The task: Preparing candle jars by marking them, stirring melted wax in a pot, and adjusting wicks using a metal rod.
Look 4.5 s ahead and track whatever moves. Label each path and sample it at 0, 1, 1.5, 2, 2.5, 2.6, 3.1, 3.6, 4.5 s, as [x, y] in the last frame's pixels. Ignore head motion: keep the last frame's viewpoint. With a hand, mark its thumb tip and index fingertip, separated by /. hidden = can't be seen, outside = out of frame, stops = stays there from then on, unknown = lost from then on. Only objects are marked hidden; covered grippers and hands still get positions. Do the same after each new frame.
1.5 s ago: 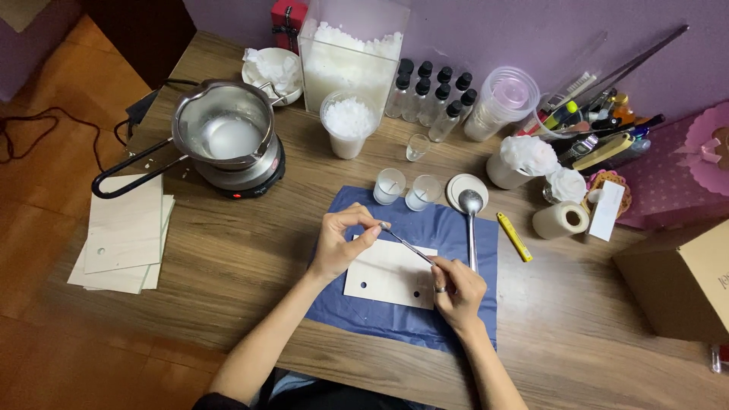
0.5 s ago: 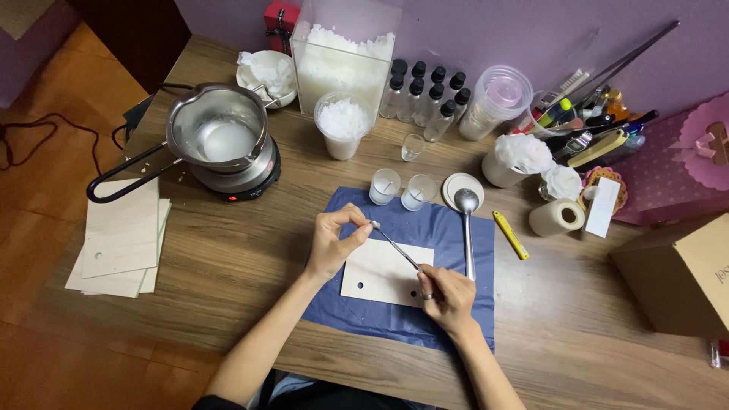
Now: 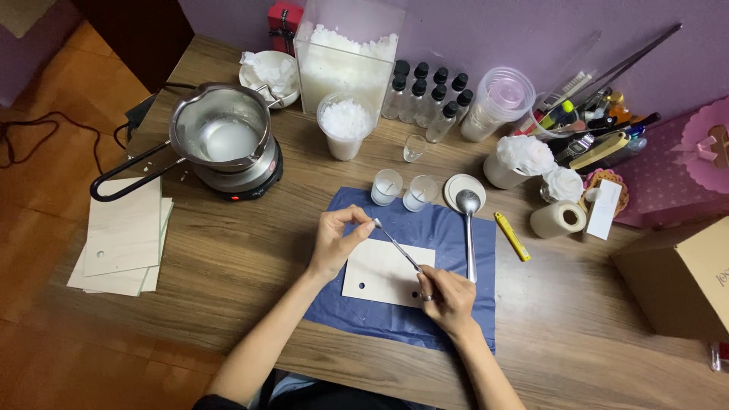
thin metal rod: [408, 257] [410, 254] [409, 258] [412, 258] [398, 259] [400, 255] [406, 246] [448, 238] [439, 246]
left hand: [377, 225]/[374, 231] [377, 224]/[388, 227] [376, 226]/[385, 230] [375, 227]/[382, 233] [359, 217]/[366, 224] [341, 208]/[348, 216] [211, 114]/[197, 142] [228, 112]/[217, 139] [201, 133]/[239, 131]
right hand: [420, 275]/[417, 274] [426, 268]/[418, 266] [424, 269]/[415, 269] [427, 271]/[422, 270] [413, 270]/[405, 274] [414, 268]/[405, 272] [422, 265]/[410, 260] [468, 275]/[452, 267] [451, 283]/[447, 283]

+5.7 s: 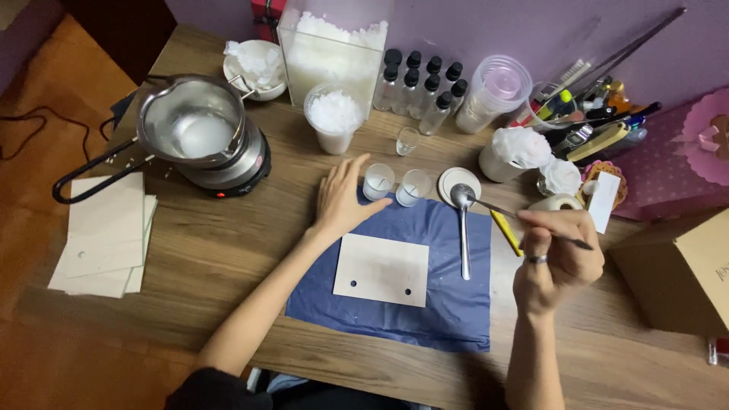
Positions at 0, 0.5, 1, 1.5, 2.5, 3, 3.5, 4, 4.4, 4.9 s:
thin metal rod: [527, 221] [475, 230] [421, 255] [416, 255] [419, 253] [420, 259] [426, 254] [431, 259] [423, 267] [423, 260]
small glass candle jar with wick: [377, 181] [382, 230] [377, 232] [379, 236] [380, 236] [377, 243] [381, 246] [382, 249] stops
left hand: [387, 202]/[370, 155] [401, 231]/[390, 205] [398, 239]/[382, 211] [399, 244]/[384, 212] [401, 243]/[386, 212] [400, 252]/[385, 216] [400, 256]/[387, 218] [400, 252]/[387, 220] stops
right hand: [534, 224]/[520, 210] [503, 240]/[494, 240] [424, 269]/[420, 266] [416, 261]/[413, 262] [420, 258]/[415, 260] [419, 271]/[417, 269] [409, 247]/[409, 248] [413, 250]/[410, 253] [404, 261]/[402, 262] [413, 249]/[408, 254]

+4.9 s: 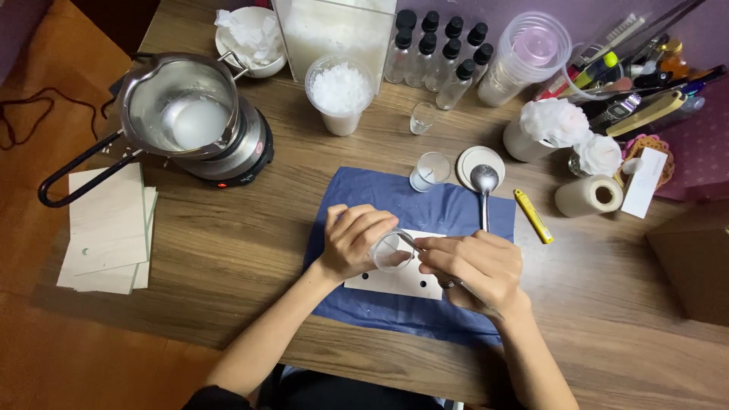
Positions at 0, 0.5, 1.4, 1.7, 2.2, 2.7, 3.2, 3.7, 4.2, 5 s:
thin metal rod: [439, 265] [428, 274] [448, 262] [443, 271] [462, 246] [452, 254] [449, 258] [450, 250] [433, 268] [434, 247]
left hand: [412, 253]/[399, 220] [407, 253]/[391, 210] [416, 277]/[413, 213] [419, 278]/[418, 218] [411, 277]/[411, 220] [391, 260]/[428, 229] [390, 264]/[424, 234] [393, 267]/[426, 236] [387, 251]/[421, 222] [375, 220]/[405, 217]
right hand: [426, 253]/[421, 258] [414, 269]/[410, 271] [428, 257]/[429, 263] [417, 268]/[415, 271] [438, 243]/[435, 250] [423, 257]/[420, 260] [422, 263]/[419, 264] [419, 252]/[422, 255] [410, 271]/[408, 272] [411, 247]/[406, 248]

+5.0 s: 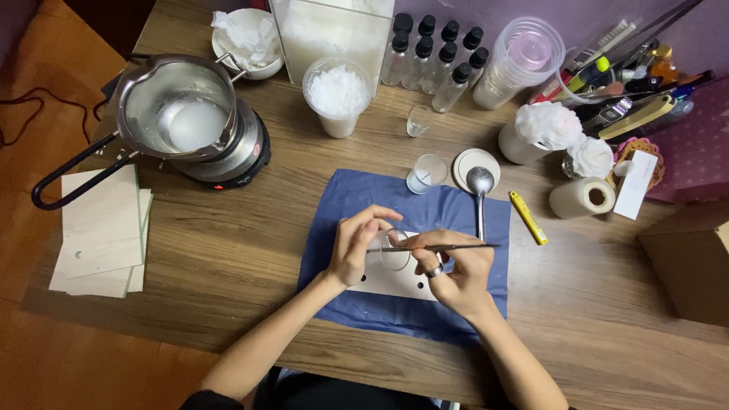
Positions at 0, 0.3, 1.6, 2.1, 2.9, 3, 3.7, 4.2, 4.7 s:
thin metal rod: [433, 247] [442, 244] [428, 255] [441, 250] [429, 255] [434, 251] [517, 208] [462, 226] [447, 218]
small glass candle jar with wick: [387, 249] [387, 248] [387, 252] [387, 260] [387, 248] [389, 249] [374, 234] [381, 237] [382, 235]
left hand: [374, 221]/[403, 218] [372, 220]/[403, 220] [386, 224]/[404, 231] [387, 229]/[405, 238] [379, 218]/[401, 230] [384, 221]/[405, 234] [360, 211]/[391, 198] [386, 221]/[390, 221] [384, 216]/[393, 209]
right hand: [410, 248]/[405, 248] [417, 241]/[414, 244] [407, 255]/[406, 257] [411, 250]/[409, 251] [406, 254]/[402, 252] [407, 249]/[401, 245] [518, 202]/[507, 204] [448, 224]/[445, 223] [447, 213]/[438, 219]

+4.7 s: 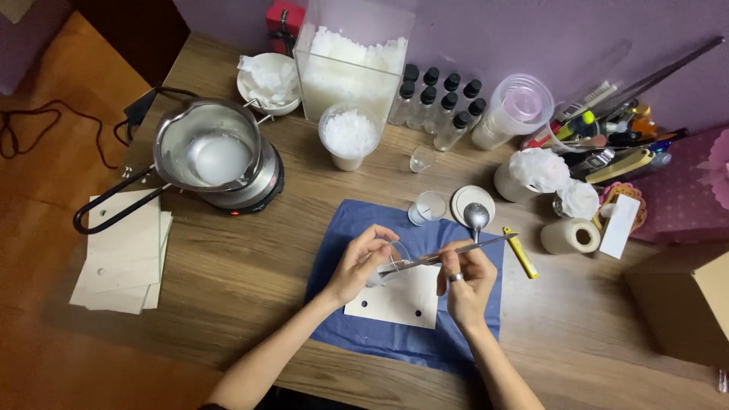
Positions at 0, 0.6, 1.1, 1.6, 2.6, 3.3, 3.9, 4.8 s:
thin metal rod: [447, 253] [542, 279] hidden hidden [426, 262] [423, 255] [419, 251] [480, 240]
small glass candle jar with wick: [386, 264] [385, 259] [389, 261] [387, 262] [363, 258] [360, 257] [361, 257] [369, 245]
left hand: [388, 248]/[397, 240] [381, 243]/[391, 238] [382, 242]/[395, 236] [381, 244]/[393, 238] [353, 229]/[374, 247] [336, 223]/[364, 240] [337, 226]/[364, 242] [363, 234]/[371, 225]
right hand: [447, 249]/[438, 253] [516, 282]/[496, 285] unknown

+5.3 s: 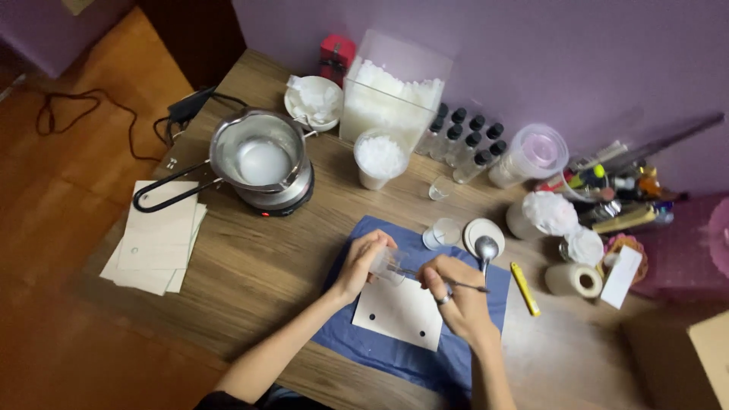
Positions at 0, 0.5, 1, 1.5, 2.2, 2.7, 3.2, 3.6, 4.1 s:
thin metal rod: [439, 280] [430, 291] [428, 291] [443, 271] [447, 286] [449, 280] [454, 277] [432, 287] [441, 278]
left hand: [383, 238]/[393, 250] [383, 243]/[392, 260] [389, 253]/[400, 267] [377, 240]/[386, 248] [377, 239]/[393, 244] [378, 245]/[392, 251] [374, 235]/[388, 250] [379, 238]/[392, 253] [378, 238]/[393, 238]
right hand: [427, 269]/[421, 285] [420, 284]/[422, 293] [419, 282]/[427, 295] [428, 267]/[426, 276] [425, 281]/[421, 286] [428, 273]/[425, 276] [437, 272]/[432, 279] [413, 281]/[417, 289] [419, 273]/[415, 273]

